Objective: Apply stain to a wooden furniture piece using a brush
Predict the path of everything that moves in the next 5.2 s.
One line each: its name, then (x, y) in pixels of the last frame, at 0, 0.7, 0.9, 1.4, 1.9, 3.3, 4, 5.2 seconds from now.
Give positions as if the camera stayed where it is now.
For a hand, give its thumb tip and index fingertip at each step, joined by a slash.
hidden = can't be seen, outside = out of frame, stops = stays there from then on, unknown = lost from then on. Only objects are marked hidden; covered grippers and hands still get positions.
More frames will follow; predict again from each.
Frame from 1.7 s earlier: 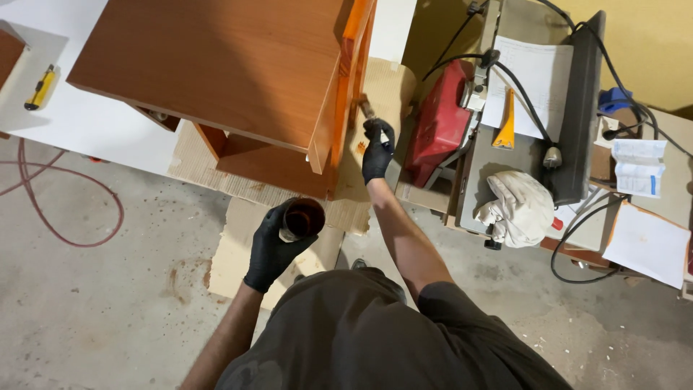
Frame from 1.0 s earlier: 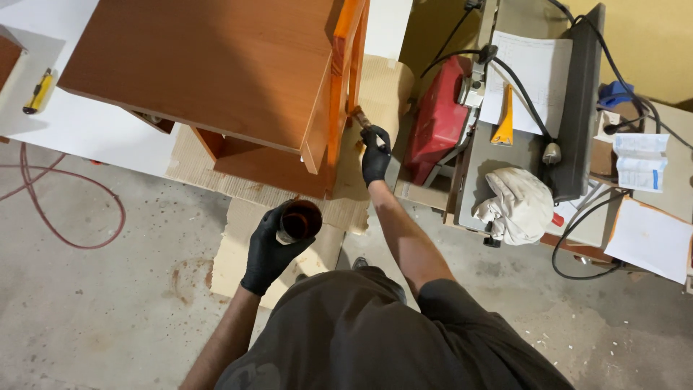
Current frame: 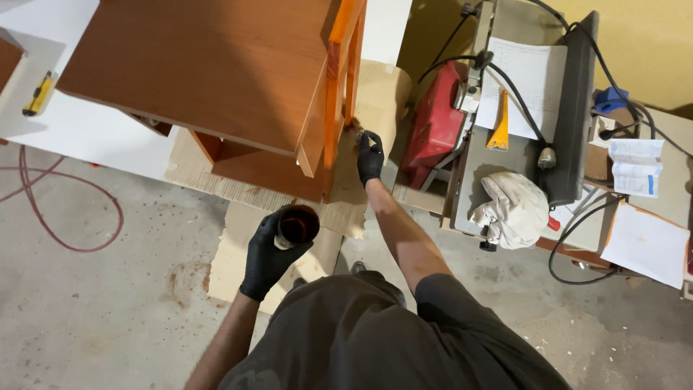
paintbrush with white handle: (363, 134) (437, 45) outside (427, 6) (403, 12) (451, 53) outside outside
open tin can of stain: (297, 226) (299, 227) (298, 232) (300, 233) (304, 235) (247, 219) (254, 206) (262, 189)
left hand: (315, 244)/(289, 208) (313, 245)/(292, 209) (314, 247)/(292, 212) (319, 249)/(291, 216) (322, 250)/(293, 218) (252, 238)/(246, 199) (263, 223)/(249, 187) (257, 202)/(260, 175)
right hand: (369, 139)/(370, 133) (436, 37)/(434, 39) outside (417, 11)/(417, 1) (398, 23)/(389, 16) (444, 44)/(436, 62) outside outside

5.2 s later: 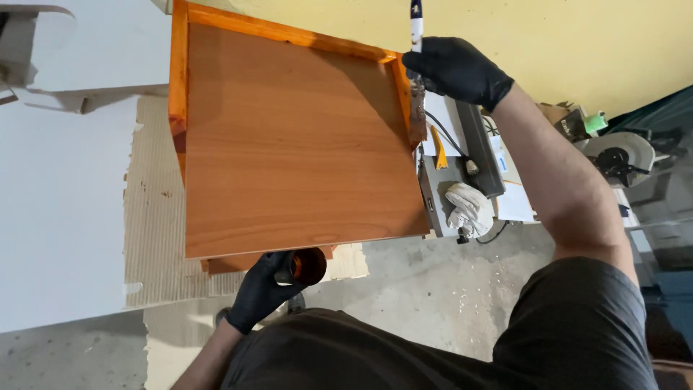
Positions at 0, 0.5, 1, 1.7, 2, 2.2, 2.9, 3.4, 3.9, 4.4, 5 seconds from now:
paintbrush with white handle: (416, 67) (411, 5) (471, 126) (496, 35) (400, 5) outside outside outside outside outside (319, 10)
open tin can of stain: (302, 268) (302, 265) (300, 265) (300, 265) (298, 265) (296, 264) (290, 263) (266, 314) (233, 330) (195, 327) (202, 303)
left hand: (302, 283)/(295, 255) (310, 274)/(298, 248) (310, 270)/(300, 274) (308, 275)/(293, 249) (310, 275)/(290, 245) (305, 271)/(289, 246) (299, 278)/(279, 244) (297, 333)/(253, 286) (277, 335)/(228, 307) (247, 334)/(192, 306) (257, 313)/(193, 276)
right hand: (403, 58)/(416, 76) outside (479, 124)/(461, 124) (483, 31)/(472, 45) outside outside outside outside/(192, 11) (174, 4)/(201, 12) outside (320, 44)/(323, 22)

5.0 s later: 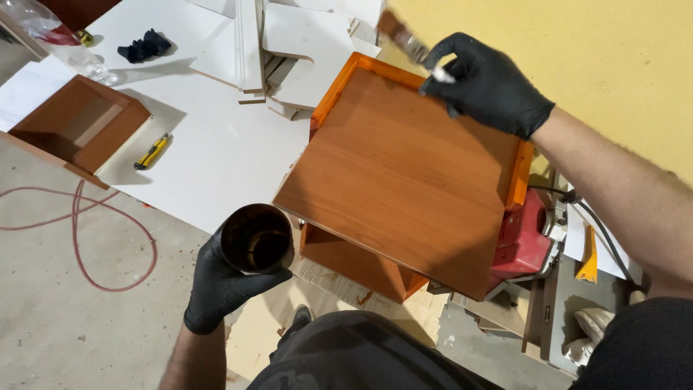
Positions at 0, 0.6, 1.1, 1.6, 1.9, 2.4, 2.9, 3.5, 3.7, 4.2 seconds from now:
paintbrush with white handle: (429, 62) (394, 87) (376, 109) (402, 83) (399, 80) (382, 95) (357, 136) (424, 78) (428, 77) (313, 120)
open tin can of stain: (258, 239) (256, 237) (255, 236) (254, 239) (250, 238) (252, 238) (250, 238) (234, 243) (221, 233) (188, 167)
left hand: (287, 273)/(263, 219) (286, 269)/(271, 219) (285, 268)/(267, 216) (284, 272)/(263, 217) (281, 272)/(261, 216) (283, 272)/(261, 216) (282, 270)/(260, 215) (265, 276)/(239, 224) (252, 267)/(228, 217) (192, 200)/(199, 150)
right hand: (423, 87)/(430, 72) (395, 100)/(402, 92) (379, 119)/(385, 117) (404, 94)/(411, 95) (402, 91)/(406, 86) (383, 106)/(391, 101) (360, 154)/(370, 143) (433, 88)/(430, 71) (442, 88)/(441, 73) (318, 110)/(353, 122)

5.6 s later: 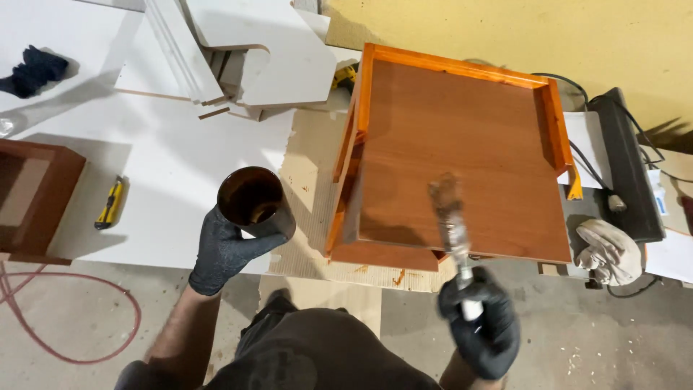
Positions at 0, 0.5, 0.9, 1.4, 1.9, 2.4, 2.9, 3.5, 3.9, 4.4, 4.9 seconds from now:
paintbrush with white handle: (459, 251) (301, 211) (305, 72) (305, 103) (299, 75) (307, 151) (313, 179) (292, 196) (316, 216) (292, 278) (314, 169)
open tin can of stain: (256, 203) (213, 171) (195, 162) (198, 166) (197, 164) (201, 170) (198, 174) (201, 184) (203, 188) (234, 236) (201, 239)
left hand: (282, 236)/(265, 194) (223, 204)/(219, 161) (194, 192)/(201, 153) (193, 196)/(206, 159) (192, 194)/(205, 157) (193, 199)/(206, 164) (190, 205)/(204, 168) (192, 214)/(209, 174) (193, 220)/(210, 180) (224, 270)/(241, 228) (204, 269)/(209, 232)
right hand: (451, 315)/(464, 300) (294, 240)/(292, 232) (294, 94)/(292, 81) (297, 120)/(294, 108) (289, 94)/(286, 80) (294, 165)/(290, 155) (306, 189)/(307, 185) (280, 207)/(280, 197) (300, 229)/(302, 220) (280, 287)/(284, 280) (299, 183)/(298, 171)

